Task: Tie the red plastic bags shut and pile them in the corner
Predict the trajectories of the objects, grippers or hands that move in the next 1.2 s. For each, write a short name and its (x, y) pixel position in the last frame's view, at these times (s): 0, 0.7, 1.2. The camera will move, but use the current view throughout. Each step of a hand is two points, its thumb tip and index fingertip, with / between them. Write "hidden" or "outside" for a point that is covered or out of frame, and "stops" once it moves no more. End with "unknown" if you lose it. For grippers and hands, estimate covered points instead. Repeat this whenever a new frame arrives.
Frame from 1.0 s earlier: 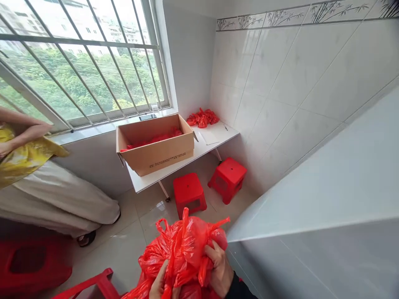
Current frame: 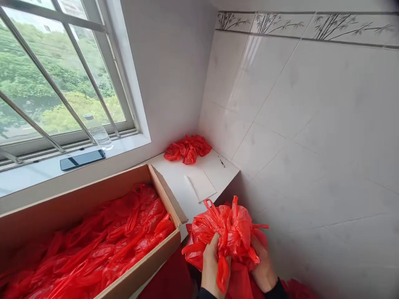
bunch of red plastic bags: (224, 239) (221, 186) (223, 166)
right hand: (243, 246)/(238, 233) (230, 184)/(229, 186) (230, 165)/(228, 166)

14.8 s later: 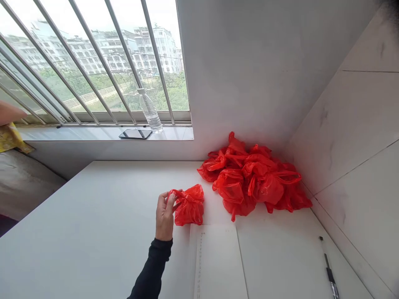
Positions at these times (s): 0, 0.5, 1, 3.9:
small knotted red plastic bag: (189, 205) (189, 209) (182, 243) (198, 292)
left hand: (173, 194)/(176, 195) (182, 209)/(182, 212) (162, 245)/(166, 240) unknown

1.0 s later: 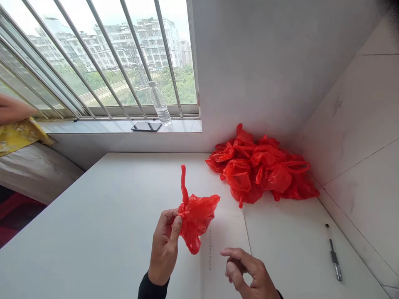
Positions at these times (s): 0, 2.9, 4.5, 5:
small knotted red plastic bag: (196, 218) (211, 257) stops

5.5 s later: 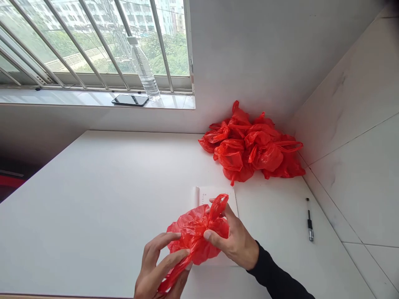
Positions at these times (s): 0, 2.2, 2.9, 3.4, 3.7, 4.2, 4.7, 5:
small knotted red plastic bag: (198, 234) (203, 163) (205, 207) (210, 236) (211, 245) (211, 245) (205, 254) (162, 290)
right hand: (210, 227)/(210, 206) (254, 263)/(229, 248) (227, 207)/(221, 194) (227, 210)/(226, 223) (240, 221)/(234, 224) (228, 235)/(221, 226) (214, 253)/(213, 235) (170, 277)/(158, 263)

